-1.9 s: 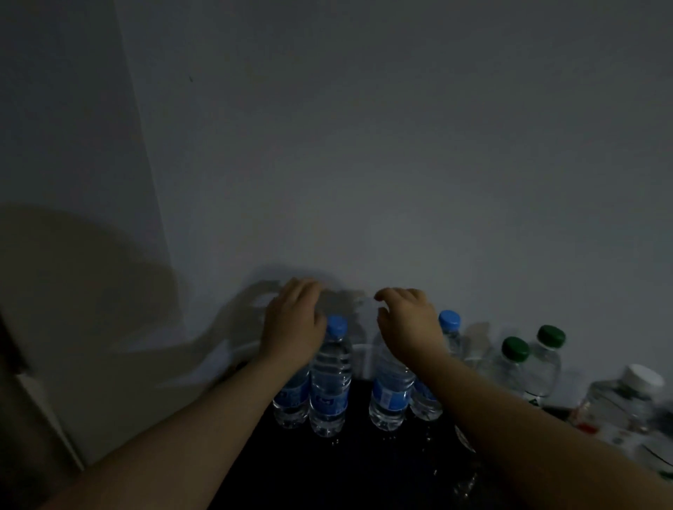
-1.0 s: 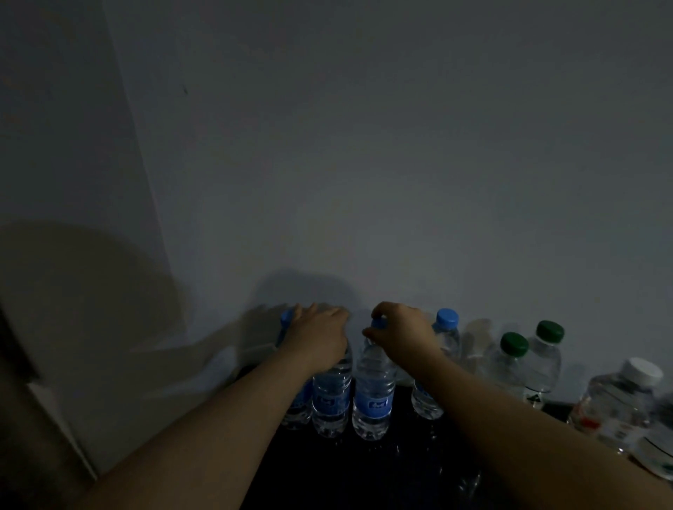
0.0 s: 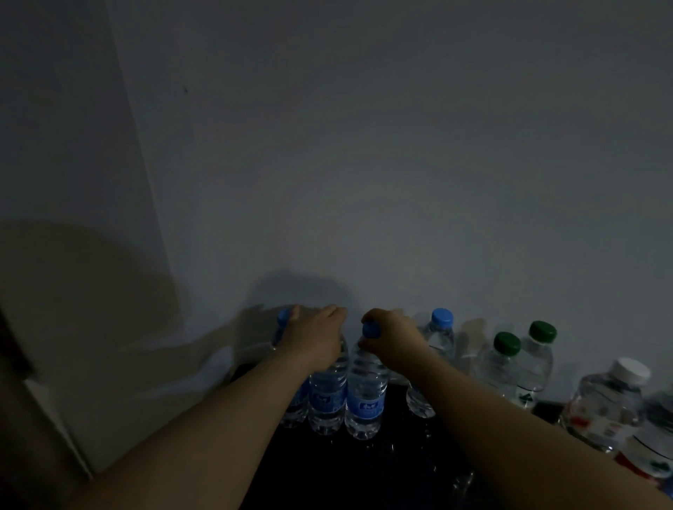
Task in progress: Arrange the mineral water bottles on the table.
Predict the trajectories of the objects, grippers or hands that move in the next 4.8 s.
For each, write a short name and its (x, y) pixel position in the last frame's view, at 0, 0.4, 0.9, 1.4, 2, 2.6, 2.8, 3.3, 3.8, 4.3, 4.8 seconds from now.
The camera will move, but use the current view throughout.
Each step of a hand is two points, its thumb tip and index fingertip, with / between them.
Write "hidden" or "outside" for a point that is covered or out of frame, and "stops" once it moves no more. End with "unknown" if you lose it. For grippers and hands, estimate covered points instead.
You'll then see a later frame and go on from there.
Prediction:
blue-capped water bottle: (430, 368) (430, 368) (430, 368) (429, 372) (433, 375) (430, 381) (413, 386) (410, 390) (409, 393) stops
green-capped water bottle: (488, 386) (488, 386) (488, 386) (488, 386) (488, 386) (488, 386) (488, 386) (488, 386) (488, 386) (488, 386) (499, 398)
left hand: (332, 330)/(345, 300) (358, 314)/(367, 286) (372, 333)/(381, 300) (377, 340)/(384, 303) (382, 356)/(386, 304) (374, 359)/(386, 306) (369, 356)/(387, 305) (369, 358)/(388, 305) (372, 356)/(388, 305) (416, 336)/(425, 294) (417, 356)/(418, 370)
right hand: (359, 338)/(362, 316) (407, 308)/(402, 300) (426, 329)/(422, 299) (436, 337)/(412, 309) (433, 337)/(421, 317) (422, 335)/(423, 316) (410, 336)/(412, 318) (406, 338)/(406, 320) (403, 341)/(404, 317) (481, 317)/(474, 316) (500, 341)/(501, 341)

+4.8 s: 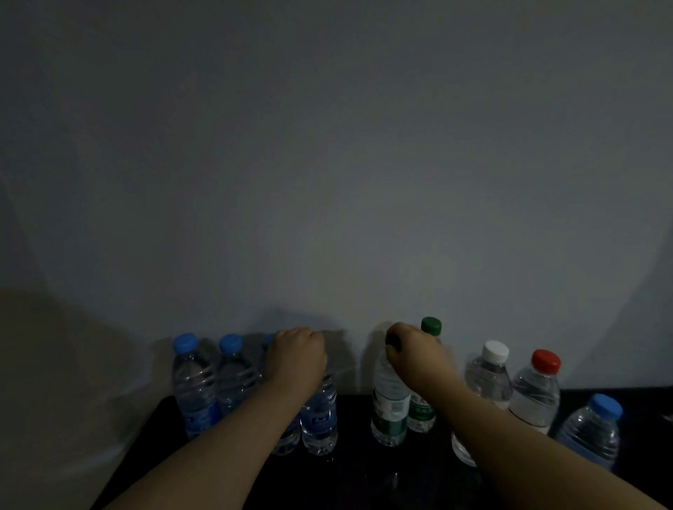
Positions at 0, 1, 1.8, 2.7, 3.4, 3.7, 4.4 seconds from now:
green-capped water bottle: (391, 393) (389, 400) (375, 396) (359, 396) stops
green-capped water bottle: (425, 380) (425, 380) (425, 380) (425, 380) (425, 380) (420, 383) (401, 396)
left hand: (312, 364)/(311, 377) (310, 336)/(313, 339) (302, 352)/(317, 352) (300, 347)/(312, 340) (303, 346)/(314, 332) (303, 345)/(313, 338) (302, 350)/(312, 343)
right hand: (387, 339)/(391, 340) (378, 356)/(391, 351) (360, 354)/(381, 346) (352, 360)/(356, 346) (386, 316)/(385, 305) (415, 339)/(413, 315) (399, 344)/(394, 329)

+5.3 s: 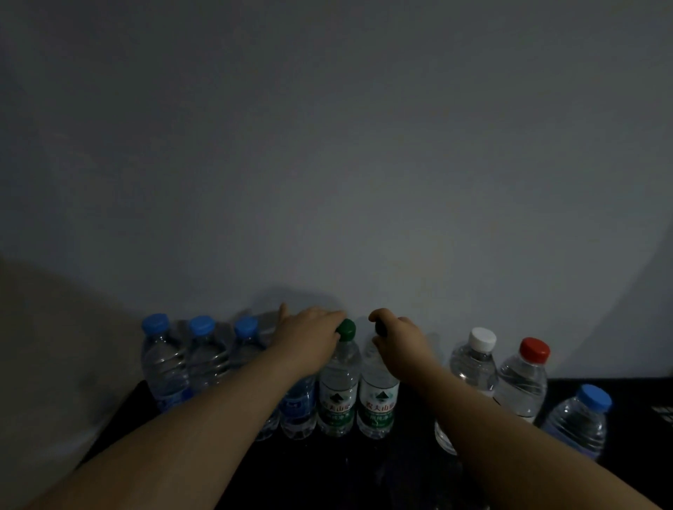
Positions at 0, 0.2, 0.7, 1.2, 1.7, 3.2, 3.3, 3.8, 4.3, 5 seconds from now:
white-capped water bottle: (466, 390) (466, 390) (466, 390) (466, 390) (467, 400) (460, 403) (456, 402) (433, 386) (421, 381) (428, 382)
left hand: (335, 326)/(344, 309) (345, 330)/(342, 314) (342, 327)/(337, 325) (349, 326)/(359, 294) (409, 355)/(403, 315) (401, 351)/(396, 324) (399, 351)/(395, 327) (390, 347)/(397, 313) (388, 350)/(397, 315) (402, 357)/(400, 310)
right hand: (376, 331)/(370, 311) (375, 331)/(368, 310) (375, 335)/(367, 312) (377, 327)/(379, 290) (479, 331)/(463, 313) (455, 351)/(455, 334) (449, 349)/(454, 337) (425, 334)/(435, 328) (410, 331)/(419, 322) (436, 356)/(440, 323)

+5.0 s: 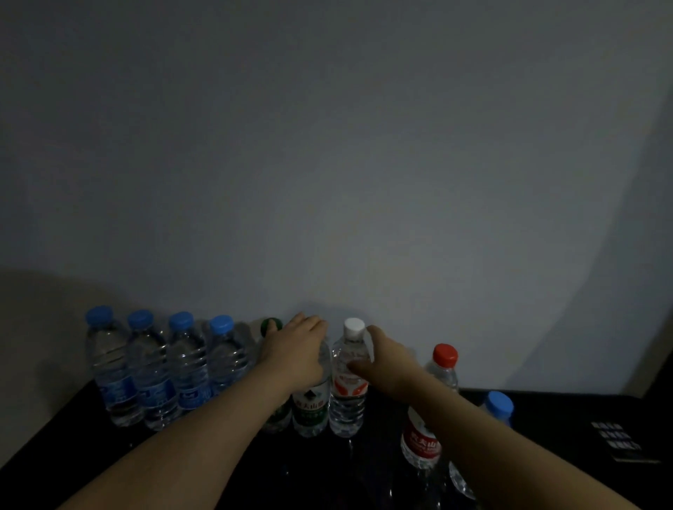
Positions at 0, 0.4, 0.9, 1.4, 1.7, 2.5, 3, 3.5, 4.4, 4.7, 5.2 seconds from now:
red-capped water bottle: (429, 411) (429, 411) (430, 412) (430, 410) (417, 400) (385, 383) stops
small blue-capped water bottle: (476, 449) (476, 449) (476, 449) (476, 449) (476, 449) (476, 449) (476, 449) (476, 449) (478, 444) (455, 420) (420, 399)
left hand: (319, 356)/(327, 313) (348, 344)/(356, 300) (362, 354)/(359, 310) (361, 358)/(363, 316) (362, 354)/(362, 319) (363, 360)/(365, 314) (358, 361)/(365, 312) (364, 360)/(362, 315) (389, 364)/(391, 311) (397, 370)/(391, 313) (391, 371)/(391, 312)
right hand: (348, 357)/(363, 327) (398, 330)/(392, 319) (422, 351)/(428, 323) (417, 354)/(436, 347) (403, 347)/(421, 341) (374, 335)/(390, 329) (375, 335)/(387, 322) (429, 357)/(433, 337) (466, 396)/(477, 388) (448, 377)/(461, 372) (414, 364)/(421, 355)

